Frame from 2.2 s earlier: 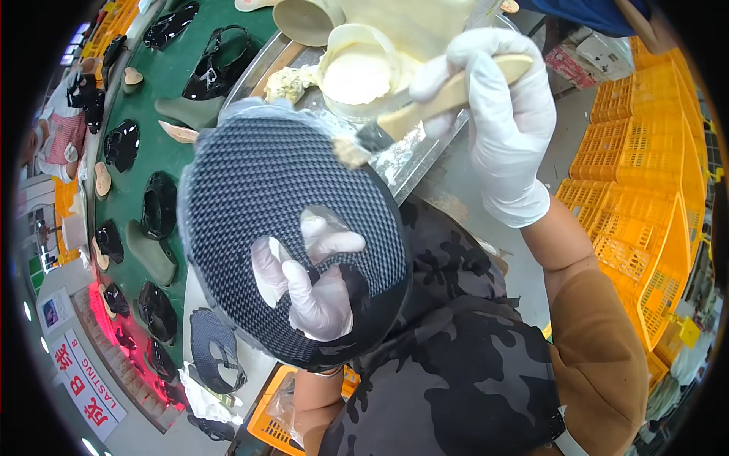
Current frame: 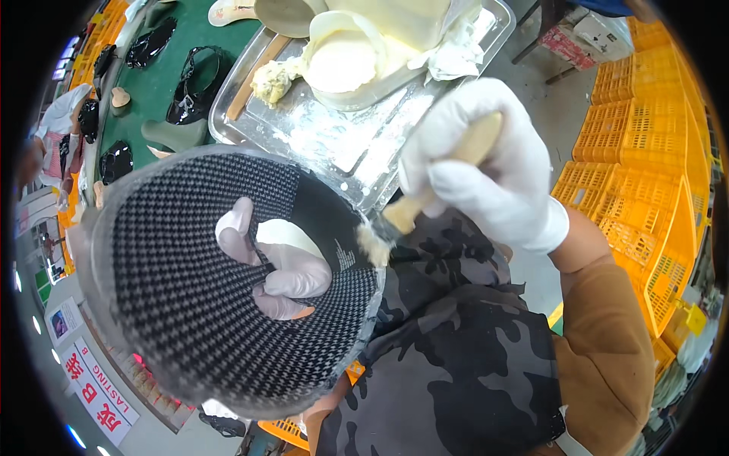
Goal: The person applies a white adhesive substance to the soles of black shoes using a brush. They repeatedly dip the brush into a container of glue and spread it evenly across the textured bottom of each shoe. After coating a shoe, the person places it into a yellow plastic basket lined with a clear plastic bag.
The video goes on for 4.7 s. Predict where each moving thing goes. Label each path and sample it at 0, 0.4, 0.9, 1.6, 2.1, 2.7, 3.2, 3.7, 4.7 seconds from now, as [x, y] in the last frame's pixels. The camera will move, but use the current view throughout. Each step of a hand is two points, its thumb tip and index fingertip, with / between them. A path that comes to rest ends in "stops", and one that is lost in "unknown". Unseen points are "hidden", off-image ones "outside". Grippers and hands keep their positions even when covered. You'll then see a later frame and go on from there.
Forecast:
wooden glue brush: [424, 194] [397, 73] outside outside outside [406, 62] [399, 68] stops
glossy black shoe upper with patterned lining: [233, 274] [237, 214] [235, 223] [188, 322] [172, 356] [264, 252] [286, 259] [300, 262] [305, 269]
small white wiping cloth: [453, 55] [453, 55] [453, 55] [453, 55] [453, 55] [455, 57] [456, 59] [397, 161] [331, 191]
left hand: [280, 258]/[225, 270] [246, 253]/[212, 223] [239, 242]/[219, 222] [192, 296]/[181, 258] [207, 353]/[192, 325] [241, 292]/[232, 272] [263, 305]/[271, 291] [292, 309]/[303, 275] [288, 305]/[302, 275]
right hand: [435, 175]/[441, 124] [419, 32]/outside unknown

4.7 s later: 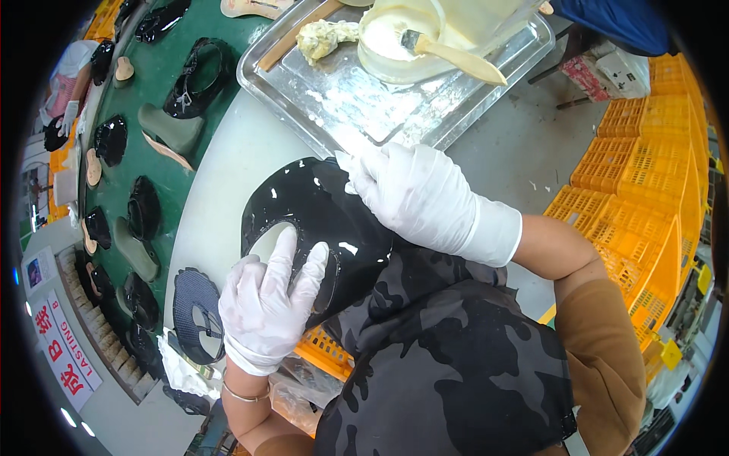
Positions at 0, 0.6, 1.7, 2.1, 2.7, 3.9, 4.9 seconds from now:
glossy black shoe upper with patterned lining: [317, 239] [281, 241] [222, 226] [242, 188] [244, 190] outside outside
small white wiping cloth: [357, 162] [377, 144] [495, 63] stops
left hand: [292, 277]/[313, 246] [266, 291]/[273, 272] [221, 277]/[194, 227] [244, 230]/[207, 190] [281, 219]/[229, 191] [263, 141]/[247, 121] outside
right hand: [370, 185]/[381, 174] [406, 163]/[375, 141] [508, 72]/[492, 64] [496, 169]/[487, 160] [347, 208]/[329, 231] unknown

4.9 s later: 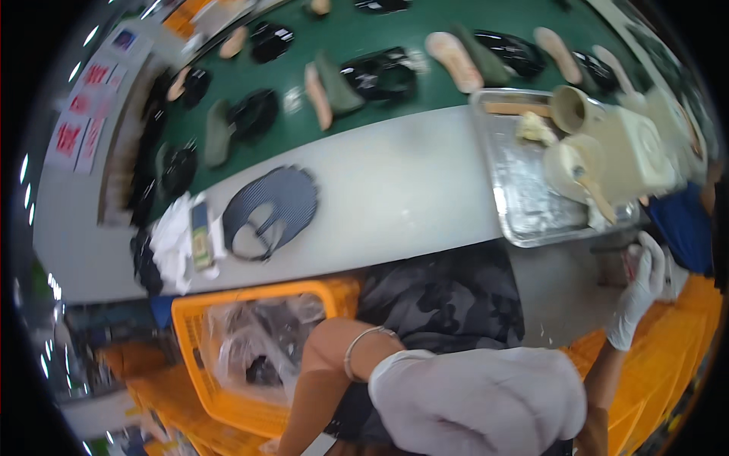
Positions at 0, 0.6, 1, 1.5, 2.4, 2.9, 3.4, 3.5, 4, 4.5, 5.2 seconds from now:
wooden glue brush: [595, 195] [595, 195] [595, 195] [595, 195] [595, 188] [601, 192] [610, 178] [617, 177] [645, 174] [620, 176] [639, 175]
glossy black shoe upper with patterned lining: [270, 212] [270, 212] [270, 212] [270, 212] [382, 206] [378, 212] [424, 190] [449, 211] [484, 233] [493, 242] [485, 233]
left hand: outside outside/[488, 447] [324, 256]/[330, 221] [232, 211]/[229, 204] [382, 278]/[394, 250] [345, 232]/[375, 196] [423, 188]/[439, 167] [452, 196]/[466, 180] [503, 207]/[508, 220] [517, 216]/[521, 228] [510, 206]/[511, 208]
right hand: [646, 251]/[646, 236] [613, 246]/[617, 230] [611, 218]/[615, 203] [603, 199]/[609, 189] [582, 197]/[603, 175] [585, 208]/[594, 195] [597, 179]/[602, 171] [610, 180]/[613, 176] [638, 175]/[637, 171] [603, 177]/[610, 170] [624, 166]/[626, 165]

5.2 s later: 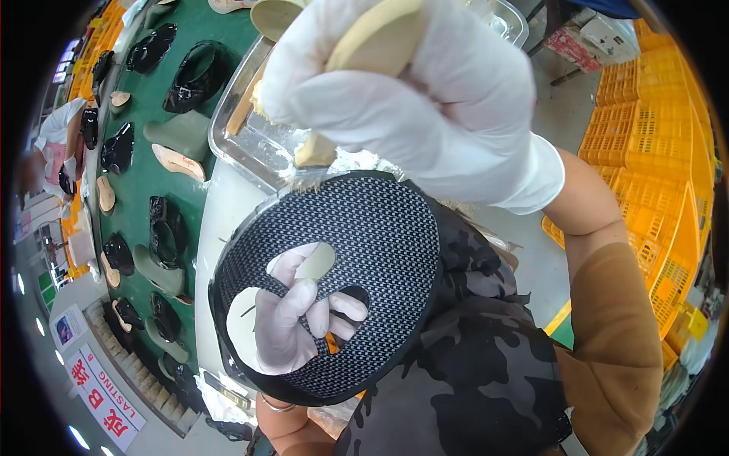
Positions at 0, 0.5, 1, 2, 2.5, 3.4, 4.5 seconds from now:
wooden glue brush: [342, 103] [457, 133] [448, 82] [432, 142] [466, 165] [449, 81] [432, 60]
glossy black shoe upper with patterned lining: [327, 285] [305, 267] [306, 256] [257, 231] [266, 252] [277, 233] [337, 293]
small white wiping cloth: [402, 150] [402, 150] [402, 150] [402, 150] [402, 150] hidden [490, 50]
left hand: [298, 281]/[319, 250] [276, 284]/[278, 236] [287, 293]/[269, 238] [282, 273]/[251, 239] [292, 281]/[246, 277] [262, 274]/[233, 239] [311, 354]/[316, 328]
right hand: [309, 114]/[315, 100] [462, 120]/[461, 108] [498, 34]/[467, 35] [443, 96]/[428, 70] [458, 118]/[435, 84] [478, 81]/[492, 51] [491, 55]/[495, 39]

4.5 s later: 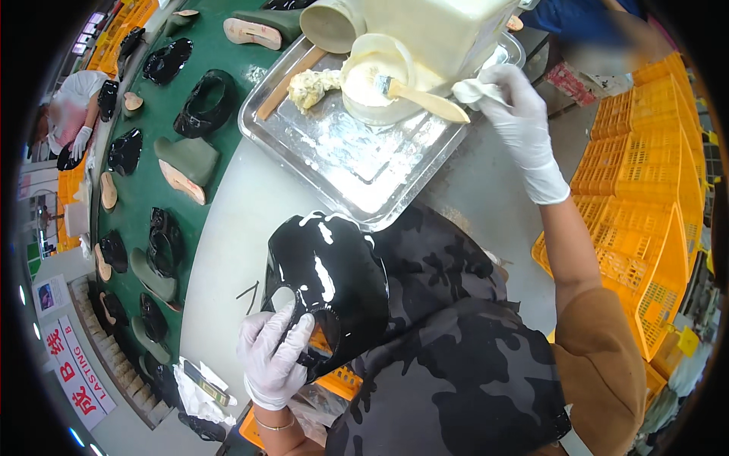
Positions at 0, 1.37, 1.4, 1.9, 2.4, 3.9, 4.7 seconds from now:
glossy black shoe upper with patterned lining: [328, 291] [346, 283] [346, 283] [332, 277] [320, 277] [243, 218] outside
small white wiping cloth: [476, 91] [389, 204] [385, 208] [393, 190] [402, 184] [477, 104] [477, 104]
left hand: [299, 343]/[308, 316] [318, 339]/[340, 306] [318, 339]/[340, 306] [308, 332]/[319, 301] [296, 332]/[301, 299] [294, 254]/[252, 231] [290, 163]/[267, 145]
right hand: [479, 95]/[484, 81] [401, 209]/[395, 197] [399, 212]/[393, 200] [404, 218]/[397, 208] [416, 208]/[407, 196] [334, 242]/[309, 241] outside

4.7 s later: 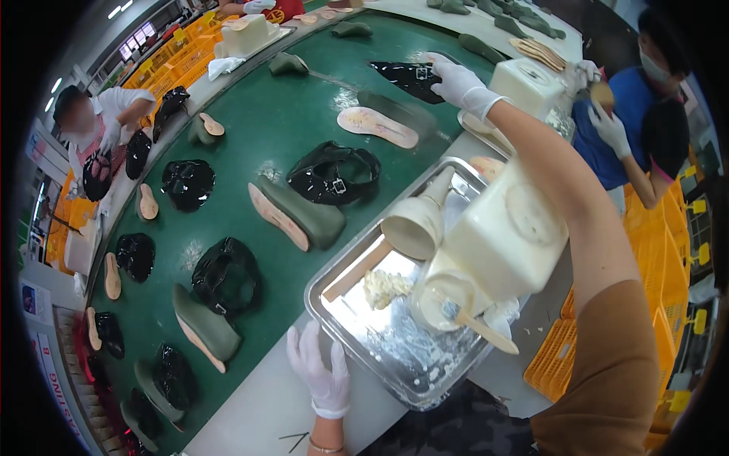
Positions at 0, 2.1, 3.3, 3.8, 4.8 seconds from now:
left hand: [336, 346]/[316, 327] outside outside outside outside
right hand: [437, 86]/[437, 76] [290, 425]/[275, 427] outside outside outside

